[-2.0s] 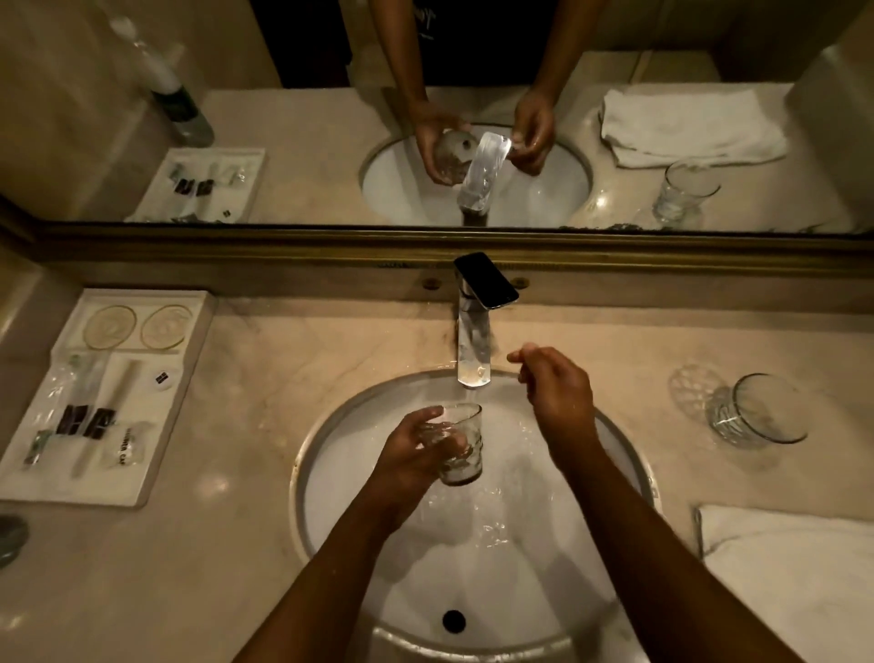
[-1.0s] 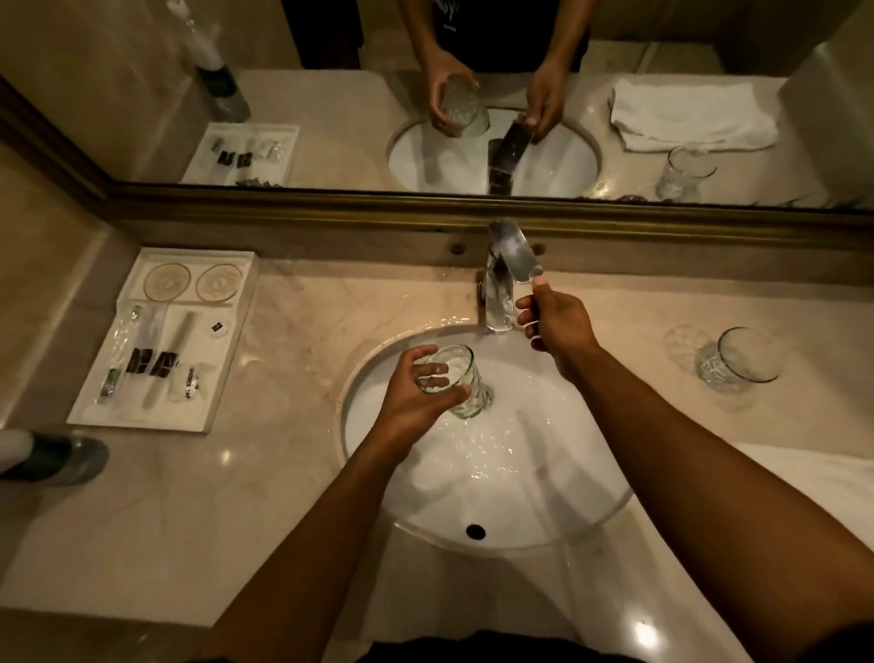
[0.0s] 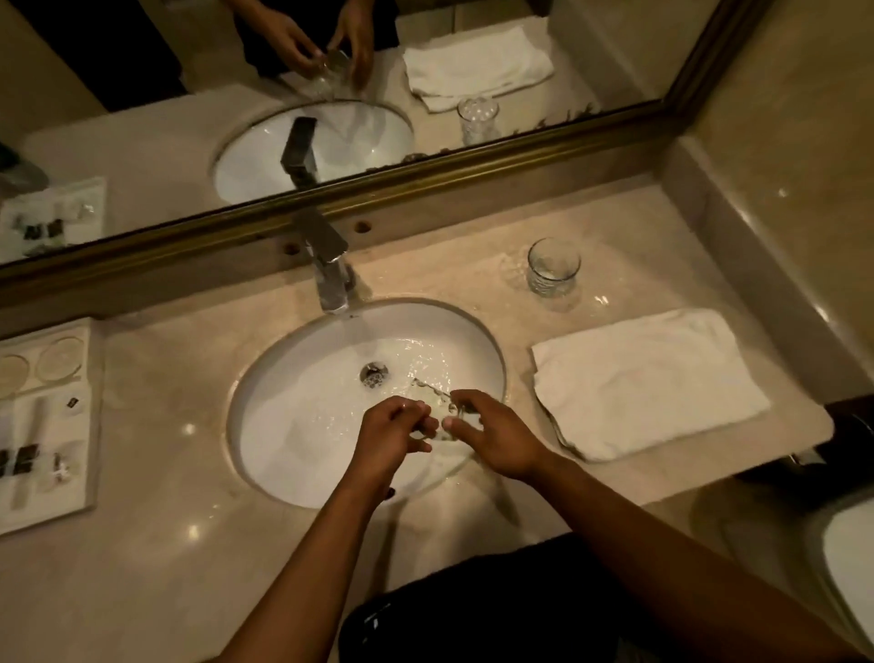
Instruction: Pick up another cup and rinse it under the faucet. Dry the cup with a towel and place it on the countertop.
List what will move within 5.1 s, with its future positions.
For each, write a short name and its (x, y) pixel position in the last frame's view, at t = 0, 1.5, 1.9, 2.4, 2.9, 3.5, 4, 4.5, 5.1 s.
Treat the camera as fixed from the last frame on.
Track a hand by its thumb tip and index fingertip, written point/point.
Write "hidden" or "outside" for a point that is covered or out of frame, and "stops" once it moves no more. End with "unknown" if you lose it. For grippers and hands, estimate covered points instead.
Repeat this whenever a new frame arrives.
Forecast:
green-tinted glass cup: (440, 409) (674, 402) (670, 379) (634, 379) (599, 389) (619, 356) (606, 363) (584, 312) (611, 398)
white hand towel: (645, 381) (684, 399) (662, 451) (645, 428) (623, 389) (608, 447) (630, 379) (614, 279) (617, 339)
left hand: (422, 410)/(430, 418) (666, 382)/(677, 387) (651, 379)/(650, 382) (615, 380)/(629, 374) (586, 405)/(611, 375) (601, 397)/(619, 380) (605, 382)/(620, 359) (604, 363)/(605, 345) (576, 409)/(594, 398)
right hand: (456, 420)/(462, 399) (684, 364)/(643, 325) (699, 339)/(615, 340) (636, 319)/(593, 324) (596, 354)/(576, 318) (627, 303)/(583, 314) (604, 304)/(575, 300) (653, 287)/(595, 278) (636, 381)/(606, 326)

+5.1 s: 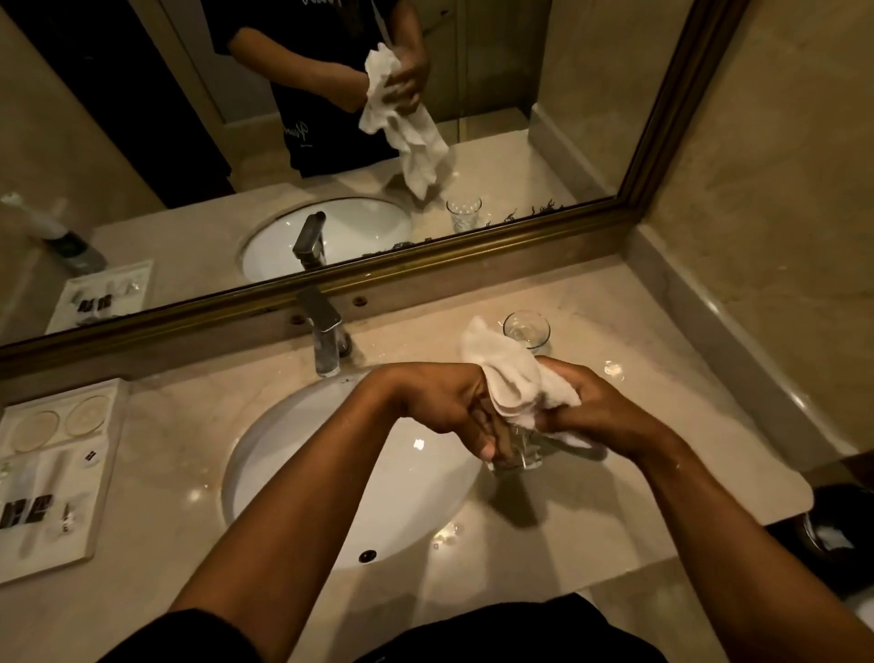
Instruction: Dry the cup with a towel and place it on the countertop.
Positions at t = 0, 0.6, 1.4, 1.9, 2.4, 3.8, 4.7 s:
green-tinted glass cup: (515, 437) (481, 389) (471, 384) (459, 408) (444, 377) (434, 366) (445, 403)
white hand towel: (519, 385) (529, 417) (496, 396) (499, 518) (493, 435) (454, 493) (481, 435)
left hand: (484, 447)/(503, 438) (470, 361)/(480, 352) (453, 345)/(458, 364) (445, 361)/(452, 374) (423, 338)/(435, 348) (443, 350)/(436, 332) (436, 345)/(449, 374)
right hand: (533, 421)/(510, 374) (507, 386)/(516, 372) (479, 407)/(468, 379) (483, 466)/(435, 417) (462, 424)/(481, 344) (451, 379)/(439, 377) (461, 409)/(454, 384)

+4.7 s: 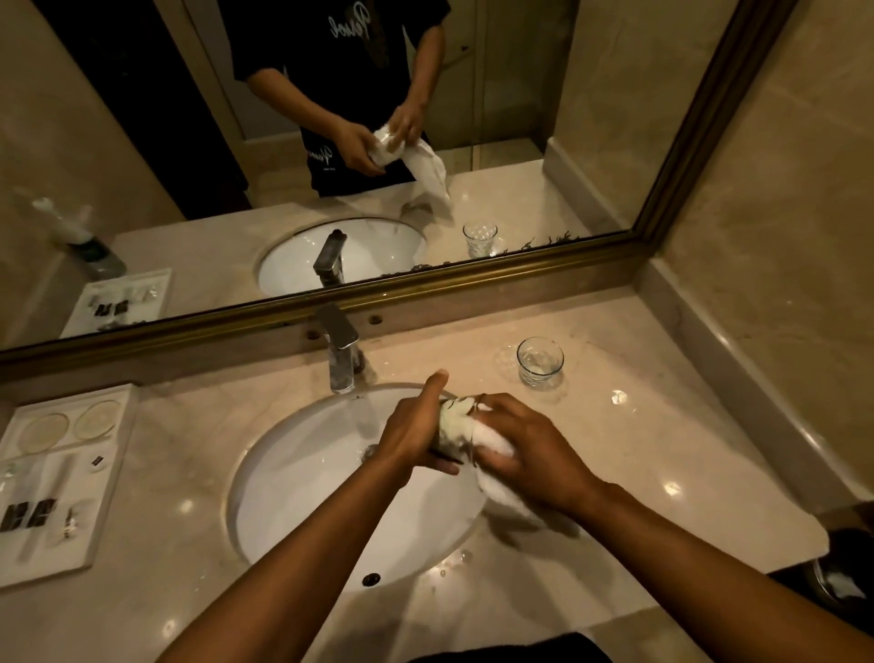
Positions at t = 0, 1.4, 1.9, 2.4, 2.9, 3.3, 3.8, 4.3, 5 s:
green-tinted glass cup: (457, 428) (469, 396) (464, 457) (427, 430) (487, 414) (541, 429) (597, 372) (611, 349) (611, 347)
white hand towel: (494, 462) (546, 532) (579, 416) (498, 368) (528, 503) (579, 495) (657, 467) (685, 452) (679, 439)
left hand: (451, 370)/(462, 399) (496, 401)/(474, 363) (475, 400)/(481, 442) (427, 391)/(460, 417) (464, 393)/(482, 399) (545, 455)/(540, 391) (626, 398)/(590, 345) (636, 368)/(595, 326) (637, 365)/(594, 325)
right hand: (475, 435)/(468, 410) (499, 411)/(479, 388) (492, 469)/(478, 456) (516, 401)/(508, 347) (516, 419)/(513, 382) (582, 416)/(581, 386) (699, 417)/(705, 405) (707, 410)/(710, 402) (699, 401)/(703, 390)

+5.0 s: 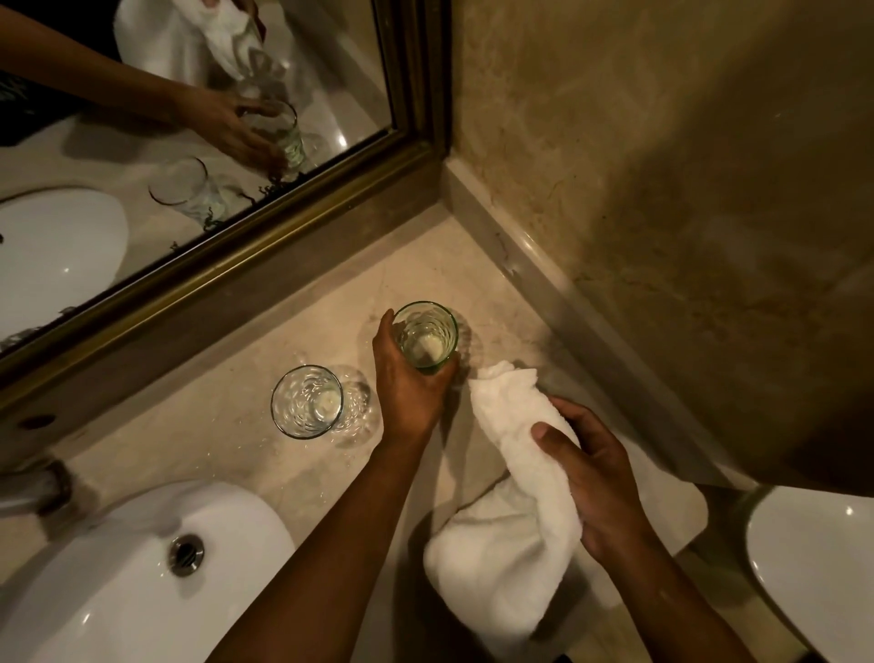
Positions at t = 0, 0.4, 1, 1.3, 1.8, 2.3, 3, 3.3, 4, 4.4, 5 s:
clear glass cup: (309, 401) (309, 401) (326, 405) (312, 394) (129, 635) outside outside outside outside outside outside
white hand towel: (512, 509) (503, 511) (446, 537) (401, 538) outside outside outside outside outside outside outside
left hand: (461, 361)/(391, 314) (412, 417)/(378, 418) (365, 421)/(297, 390) (350, 417)/(287, 380) outside/(103, 581) outside outside outside outside outside outside
right hand: (536, 430)/(540, 403) (523, 430)/(528, 404) (447, 456)/(453, 429) (400, 467)/(404, 414) outside outside outside outside outside outside outside

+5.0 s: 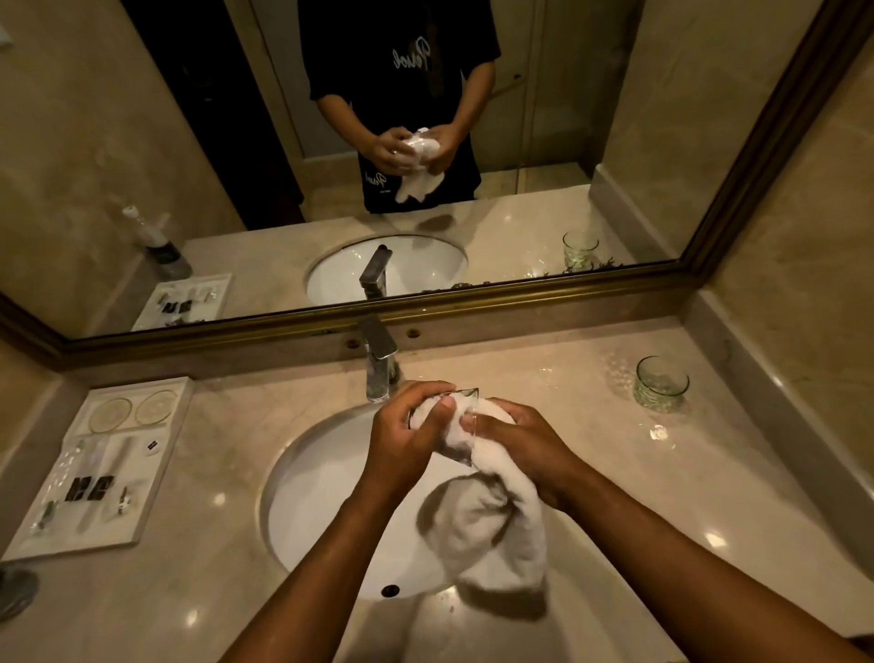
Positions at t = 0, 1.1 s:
clear glass cup: (447, 421) (424, 446)
white hand towel: (492, 499) (458, 454)
left hand: (451, 400)/(454, 395) (428, 395)/(445, 430)
right hand: (463, 419)/(453, 414) (437, 458)/(430, 425)

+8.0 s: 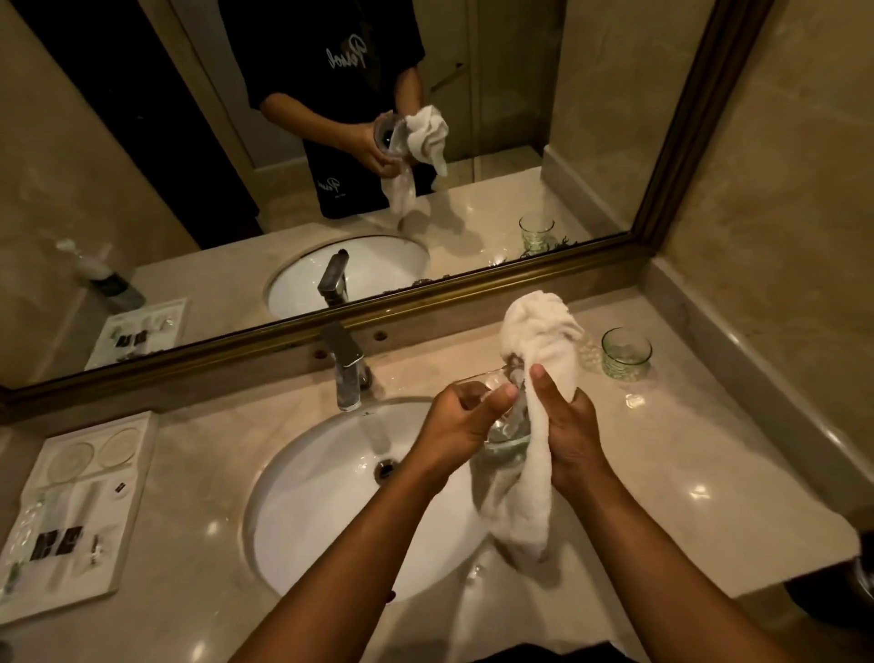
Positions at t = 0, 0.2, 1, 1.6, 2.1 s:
clear glass cup: (497, 409) (511, 394) (552, 375) stops
white hand towel: hidden (564, 415) (653, 471) (643, 470) hidden
left hand: (516, 384)/(497, 400) (538, 396)/(504, 378) (577, 393)/(542, 361) (580, 387)/(534, 356) unknown

